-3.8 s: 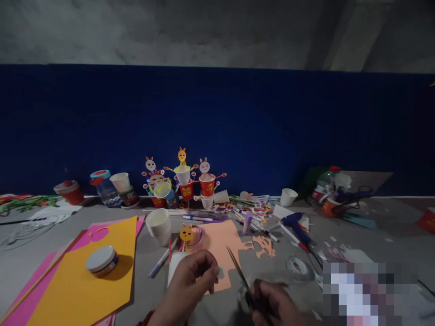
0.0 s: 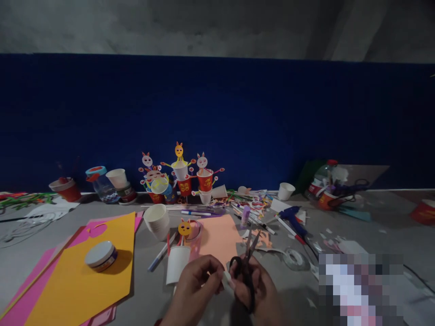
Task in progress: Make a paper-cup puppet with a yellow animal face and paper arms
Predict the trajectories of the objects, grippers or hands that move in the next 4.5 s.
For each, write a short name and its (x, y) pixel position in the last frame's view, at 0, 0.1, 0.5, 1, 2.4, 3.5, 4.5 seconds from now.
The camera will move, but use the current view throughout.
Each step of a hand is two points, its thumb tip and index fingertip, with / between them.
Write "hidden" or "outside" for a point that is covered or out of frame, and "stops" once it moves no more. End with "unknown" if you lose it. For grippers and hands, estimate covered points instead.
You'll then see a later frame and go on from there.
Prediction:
black-handled scissors: hidden (246, 264) (239, 273) hidden (247, 276) (246, 282) (277, 277)
small white paper cutout: (228, 277) (227, 277) (224, 277) (223, 278) (174, 263) hidden (216, 247)
white paper scrap with cut-out holes: (254, 239) (254, 239) (254, 239) (254, 239) (254, 239) (254, 239) (269, 237)
left hand: (227, 266)/(224, 279) (226, 266)/(225, 280) (224, 272)/(221, 281) (225, 271)/(217, 279) (171, 263)/(168, 257) (228, 238)/(227, 230) (267, 249)/(266, 237)

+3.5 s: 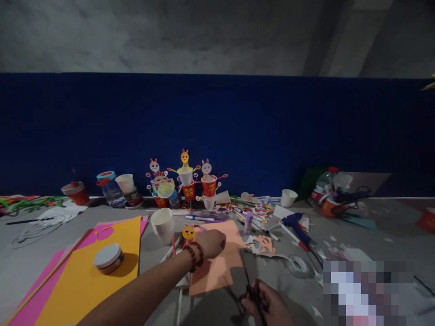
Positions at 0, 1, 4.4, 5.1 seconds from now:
black-handled scissors: (251, 288) (282, 283) (273, 280) hidden
white paper scrap with cut-out holes: (258, 246) (274, 242) (253, 269) hidden
left hand: (233, 242)/(231, 235) (271, 255)/(270, 243) (250, 282)/(246, 293) (224, 257)/(221, 250)
right hand: (241, 300)/(248, 299) (274, 285)/(264, 288) (254, 284)/(260, 280) unknown

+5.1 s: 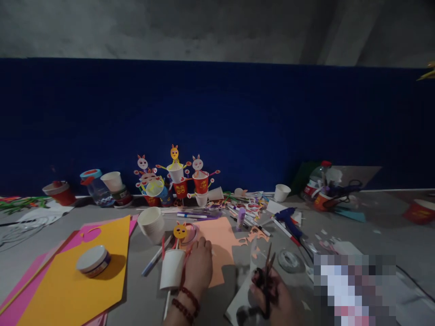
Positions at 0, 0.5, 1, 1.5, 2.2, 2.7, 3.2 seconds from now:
white paper scrap with cut-out holes: hidden hidden (247, 278) (244, 272) (241, 282) (241, 290) (244, 293)
left hand: (216, 255)/(213, 248) (211, 256)/(218, 257) (240, 280)/(236, 283) (242, 273)/(233, 271) (240, 278)/(232, 287) (240, 283)/(231, 288) (239, 287)/(232, 291)

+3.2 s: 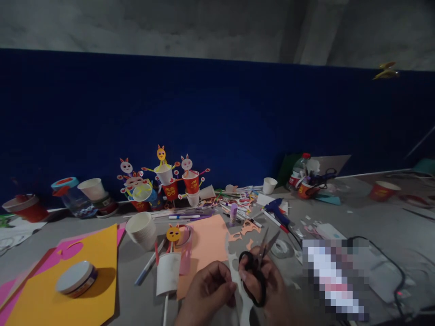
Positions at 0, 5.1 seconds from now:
small white paper cutout: (235, 283) (225, 277)
white paper scrap with cut-out holes: (241, 286) (230, 262)
left hand: (236, 282)/(230, 287) (229, 279)/(219, 283)

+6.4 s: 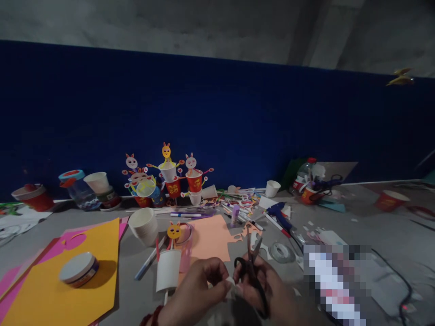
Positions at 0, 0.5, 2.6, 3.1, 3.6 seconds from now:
black-handled scissors: (250, 266) (258, 262) (248, 287) (245, 271) (255, 270)
small white paper cutout: (230, 283) (229, 283) (226, 274) (227, 286) (232, 280)
white paper strip: (228, 294) (220, 279) (212, 268) (217, 278) (222, 257)
left hand: (230, 282)/(226, 288) (229, 277)/(225, 277) (226, 270)/(220, 276) (227, 289)/(230, 289) (231, 280)/(224, 277)
right hand: (233, 267)/(232, 275) (235, 270)/(241, 264) (241, 306)/(256, 303) (232, 294)/(238, 280) (236, 274)/(239, 268)

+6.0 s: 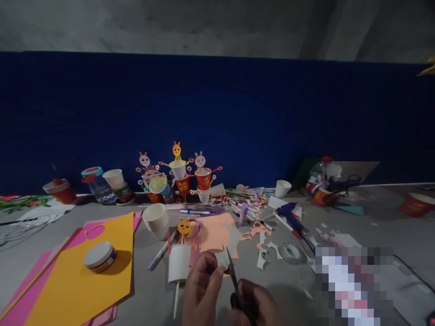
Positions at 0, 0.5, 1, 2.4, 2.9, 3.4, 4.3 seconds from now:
black-handled scissors: hidden (236, 285) (236, 284) (245, 281) stops
white paper strip: (217, 257) (219, 258) (231, 242) (244, 245) (244, 246) (246, 250) (236, 263)

